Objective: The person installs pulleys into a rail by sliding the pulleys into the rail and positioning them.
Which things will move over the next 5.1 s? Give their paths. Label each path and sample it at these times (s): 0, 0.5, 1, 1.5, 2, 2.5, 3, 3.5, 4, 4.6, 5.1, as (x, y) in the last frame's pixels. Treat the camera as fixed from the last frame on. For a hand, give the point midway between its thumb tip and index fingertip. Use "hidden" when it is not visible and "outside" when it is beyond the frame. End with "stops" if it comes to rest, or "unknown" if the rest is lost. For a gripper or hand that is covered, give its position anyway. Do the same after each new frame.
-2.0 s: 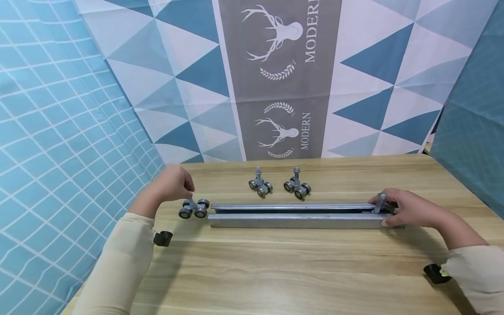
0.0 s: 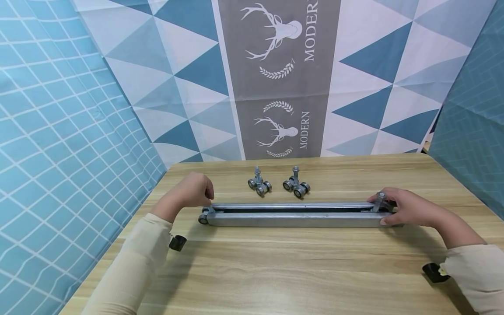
four-wheeled metal pulley: (209, 212) (218, 209) (226, 209) (232, 209) (239, 208) (245, 208) (252, 208) (257, 208) (259, 208) (264, 208) (271, 208)
left hand: (202, 203) (206, 200) (214, 200) (220, 199) (228, 200) (235, 199) (246, 201) (248, 199) (252, 201) (257, 198) (263, 196)

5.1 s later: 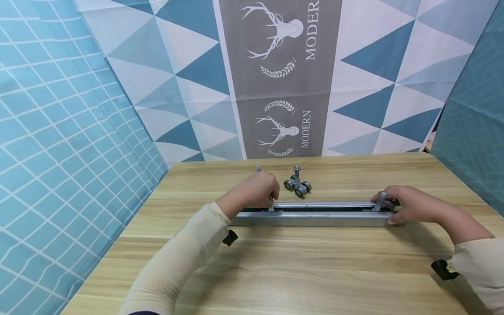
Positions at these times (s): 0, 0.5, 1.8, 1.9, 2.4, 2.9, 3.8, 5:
four-wheeled metal pulley: (272, 207) (277, 208) (291, 208) (292, 208) (299, 208) (307, 209) (318, 209) (330, 209)
left hand: (264, 196) (270, 195) (286, 198) (288, 199) (294, 197) (304, 196) (315, 195) (328, 198)

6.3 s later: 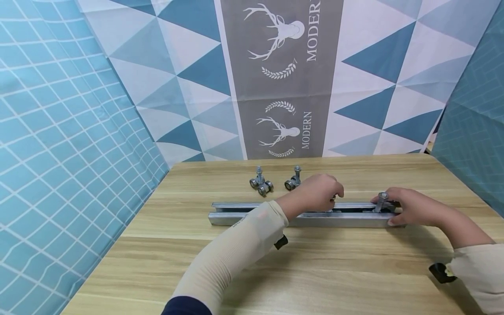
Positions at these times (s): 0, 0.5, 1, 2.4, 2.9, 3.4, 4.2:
four-wheeled metal pulley: (295, 181) (295, 181) (295, 181) (290, 184) (286, 182) (281, 181) (252, 185)
left hand: (334, 199) (323, 189) (308, 176) (290, 171) (287, 169) (281, 169) (255, 171)

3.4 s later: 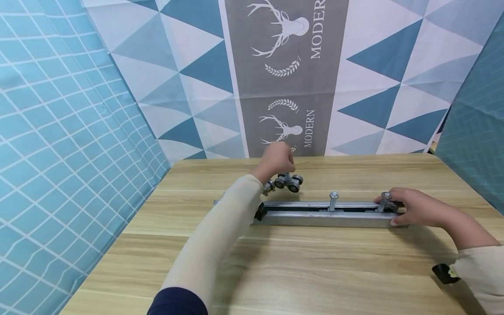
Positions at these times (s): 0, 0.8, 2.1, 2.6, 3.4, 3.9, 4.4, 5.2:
four-wheeled metal pulley: (288, 181) (260, 184) (217, 189) (206, 198) (195, 207) (198, 210) (204, 211) (214, 209)
left hand: (284, 168) (258, 169) (213, 173) (199, 183) (188, 192) (192, 196) (199, 198) (212, 199)

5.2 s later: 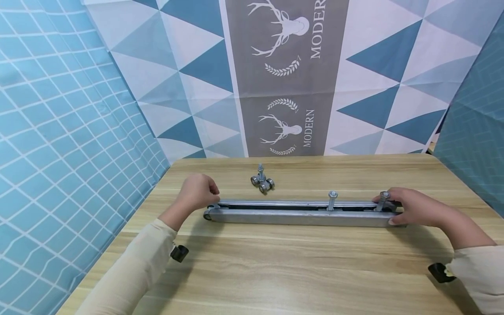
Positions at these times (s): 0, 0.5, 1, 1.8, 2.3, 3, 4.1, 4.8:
four-wheeled metal pulley: (214, 207) (221, 206) (226, 206) (237, 206) (243, 206) (250, 206) (264, 206) (275, 205)
left hand: (211, 198) (216, 198) (222, 199) (232, 198) (239, 199) (248, 199) (262, 199) (273, 198)

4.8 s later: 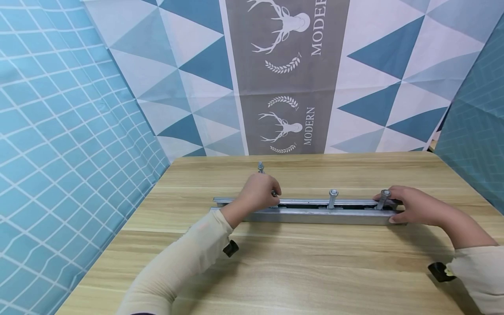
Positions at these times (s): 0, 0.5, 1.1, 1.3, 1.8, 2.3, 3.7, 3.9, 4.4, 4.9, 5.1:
four-wheeled metal pulley: (261, 168) (261, 168) (261, 168) (261, 168) (261, 168) (261, 168) (262, 182) (262, 181) (259, 182) (250, 183) (246, 182)
left hand: (273, 197) (279, 197) (280, 197) (280, 196) (273, 194) (264, 178) (258, 170) (258, 171) (251, 172) (243, 172) (238, 171)

